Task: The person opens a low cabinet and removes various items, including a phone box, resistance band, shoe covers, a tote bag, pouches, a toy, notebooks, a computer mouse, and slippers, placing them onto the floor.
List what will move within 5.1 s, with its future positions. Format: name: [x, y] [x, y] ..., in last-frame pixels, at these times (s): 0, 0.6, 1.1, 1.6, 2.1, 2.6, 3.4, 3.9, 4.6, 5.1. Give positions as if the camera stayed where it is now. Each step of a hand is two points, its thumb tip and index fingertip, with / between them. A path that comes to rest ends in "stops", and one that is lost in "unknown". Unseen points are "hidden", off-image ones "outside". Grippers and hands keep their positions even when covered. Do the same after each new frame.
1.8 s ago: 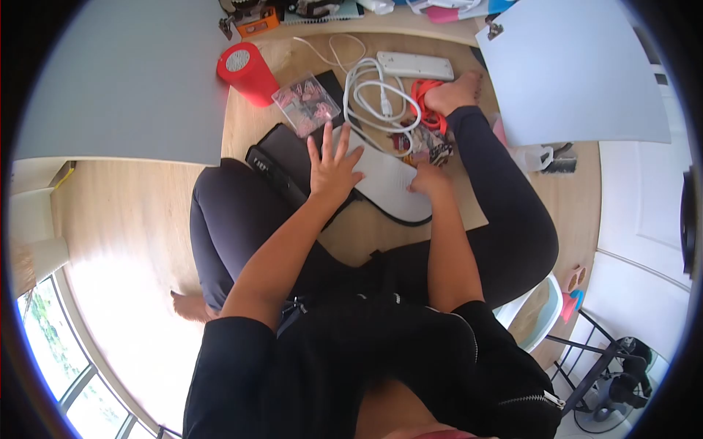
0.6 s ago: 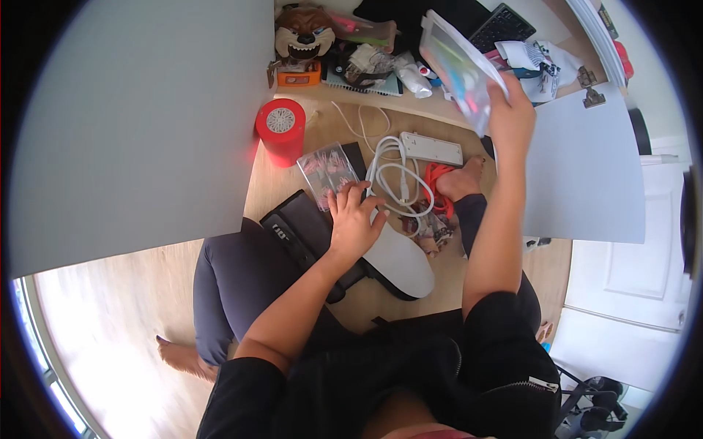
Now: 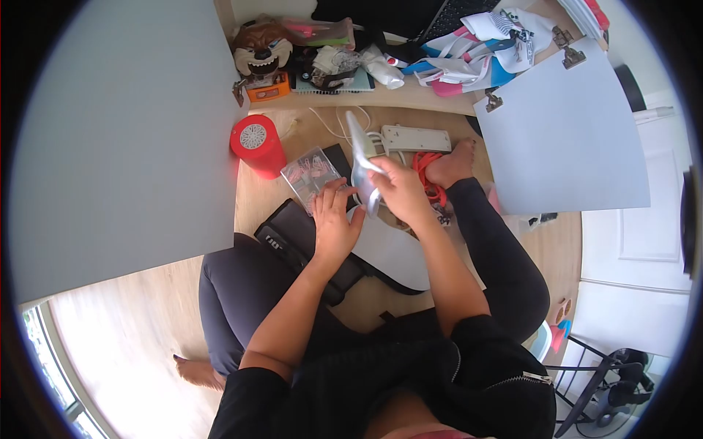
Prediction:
black drawstring pouch: [398, 46] [397, 32] [387, 182] [350, 179] [357, 218] [347, 221] [368, 311] stops
white printed tote bag: [503, 40] [503, 40] [503, 40] [507, 39] [513, 41] [511, 36] [416, 220] [411, 212] [399, 270] [381, 274]
left hand: [360, 209]/[354, 190] [362, 206]/[353, 183] [354, 206]/[352, 190] [333, 189]/[315, 172] [337, 211]/[334, 196] [323, 195]/[311, 176] [329, 171]/[339, 156] [327, 167]/[346, 149] [258, 204]/[263, 176] [345, 288]/[326, 278]
right hand: [373, 169]/[373, 159] [399, 45]/[403, 34] [391, 172]/[384, 156] [452, 82]/[453, 76] [448, 99]/[446, 73] [527, 38]/[531, 36] [448, 189]/[432, 163] [395, 227]/[416, 160] [424, 301]/[411, 295] [410, 189]/[405, 174]

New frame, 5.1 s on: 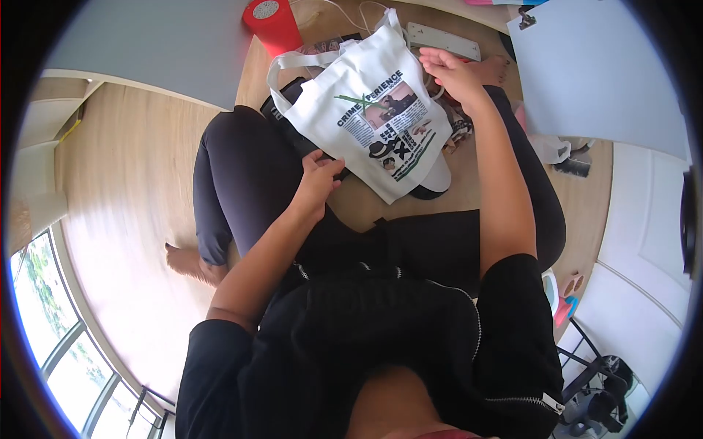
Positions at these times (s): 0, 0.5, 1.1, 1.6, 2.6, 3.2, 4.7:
white printed tote bag: [371, 119] [374, 120] [386, 14] [367, 6] [304, 116] [322, 121] [351, 91]
left hand: [341, 160]/[326, 155] [309, 120]/[307, 125] outside outside [292, 84]/[298, 62] [323, 98]/[338, 92] [330, 78]/[331, 77]
right hand: [424, 65]/[420, 55] [428, 62]/[424, 62] [509, 13]/[492, 11] outside [392, 159]/[390, 150] [394, 153]/[392, 143] [414, 77]/[420, 63]

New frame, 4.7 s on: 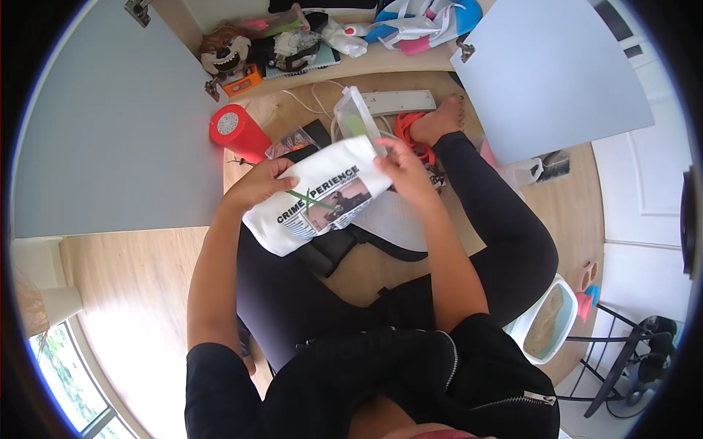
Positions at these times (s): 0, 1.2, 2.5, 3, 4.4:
white printed tote bag: [321, 195] [272, 297] [241, 287] [247, 282] [247, 282]
clear pouch with pink and green stationery: [275, 22] [275, 22] [275, 22] [264, 21] [387, 163]
left hand: [300, 183]/[301, 179] [256, 329]/[251, 316] [294, 213]/[298, 199] [287, 191]/[294, 184] [321, 185]/[325, 174]
right hand: [374, 160]/[377, 141] [285, 303]/[275, 290] [268, 274]/[260, 252] [278, 23]/[277, 11] [308, 60]/[321, 69]

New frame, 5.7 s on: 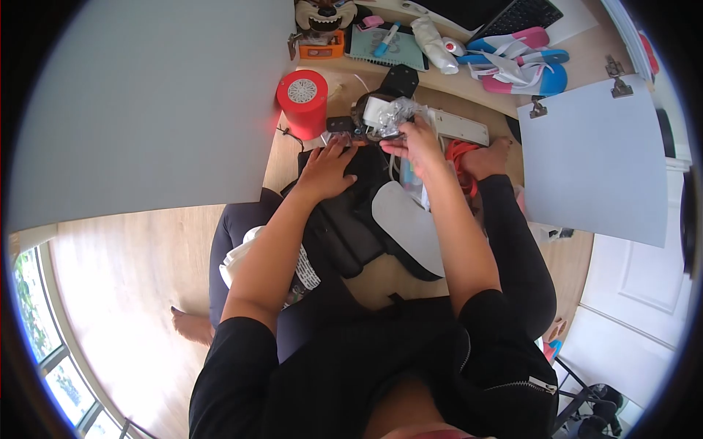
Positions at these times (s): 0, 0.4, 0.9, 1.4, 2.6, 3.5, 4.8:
black belt bundle with plastic-wrapped buckle: [387, 113] [372, 158] [380, 150] stops
blue and white marker with pink clip: [386, 41] [386, 41] [380, 28] [381, 32] [352, 101] stops
rolled white bag with black print: [434, 46] [434, 46] [434, 46] [434, 46] [429, 36] [468, 110] hidden
white glue bottle with red cap: [454, 47] [454, 47] [454, 47] [454, 47] [457, 43] [437, 121] [437, 121]
bulldog toy with orange base: [324, 20] [324, 20] [324, 20] [324, 20] [324, 20] [324, 20] [333, 3]
left hand: [353, 178]/[353, 142] [347, 208]/[345, 190] [361, 188]/[368, 177] [362, 176]/[374, 163] unknown
right hand: [399, 125]/[396, 115] [385, 170]/[387, 159] [369, 36]/[377, 16] [373, 43]/[383, 29] [436, 61]/[437, 35] [488, 120]/[482, 113] [342, 8]/outside

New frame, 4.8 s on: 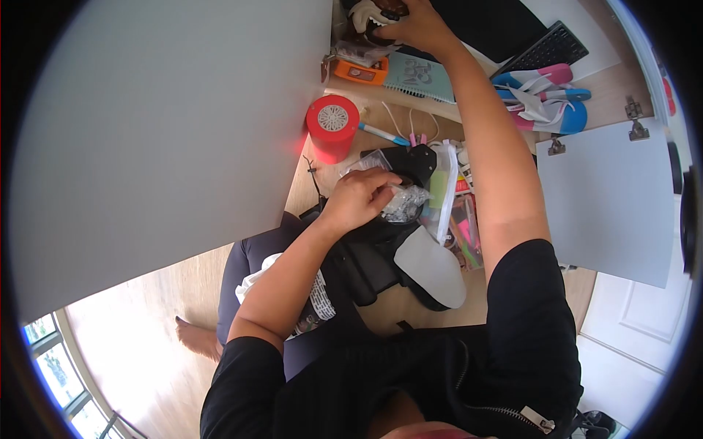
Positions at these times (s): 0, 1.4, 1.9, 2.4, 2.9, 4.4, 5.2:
bulldog toy with orange base: [371, 27] [370, 176] [347, 204] [357, 213] [365, 215] [376, 214] [376, 214]
teal and navy spiral notebooks: [420, 76] [420, 76] [419, 75] [425, 98] [473, 114] [498, 243] [484, 242]
left hand: [390, 192]/[397, 182] [368, 193]/[341, 138] [345, 215]/[333, 166] [348, 225]/[353, 174] [339, 220]/[360, 182] [447, 210]/[467, 214] [459, 216]/[468, 214]
right hand: [381, 35]/outside [382, 206]/[367, 127] [439, 99]/[432, 76] [457, 108]/[450, 89] [520, 125]/[522, 105] [531, 253]/[517, 237] [500, 248]/[495, 224]

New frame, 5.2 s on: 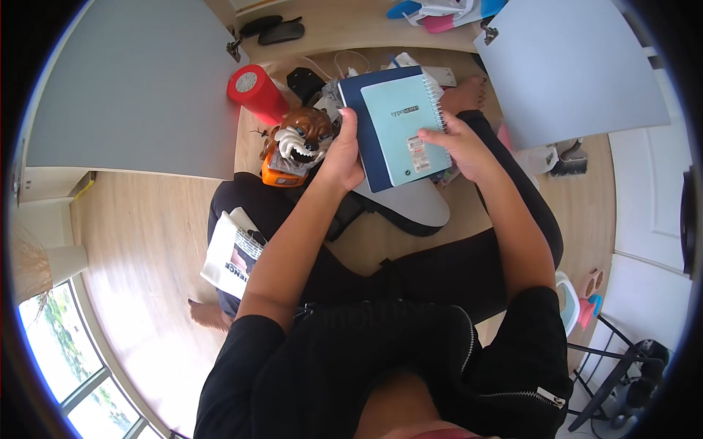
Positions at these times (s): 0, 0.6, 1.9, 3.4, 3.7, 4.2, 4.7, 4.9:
teal and navy spiral notebooks: [398, 126] [427, 78] [420, 126] stops
gray computer mouse: [281, 33] [281, 33] [295, 41] [260, 76] [260, 77] [253, 75] [266, 72] [266, 82]
black computer mouse: [260, 24] [260, 24] [260, 24] [391, 124] [374, 143] stops
left hand: [343, 104]/[381, 109] [335, 77]/[371, 79] [272, 80]/[277, 74] [239, 82]/[250, 73] [238, 83]/[248, 74] [230, 86]/[248, 72] [241, 87]/[260, 71] [237, 94]/[257, 79]
right hand: [423, 127]/[421, 113] [443, 106]/[450, 80] [300, 50]/[299, 26] [398, 131]/[393, 117] [370, 146]/[373, 126] [421, 78]/[416, 66] [436, 185]/[438, 185] [429, 180]/[433, 183]

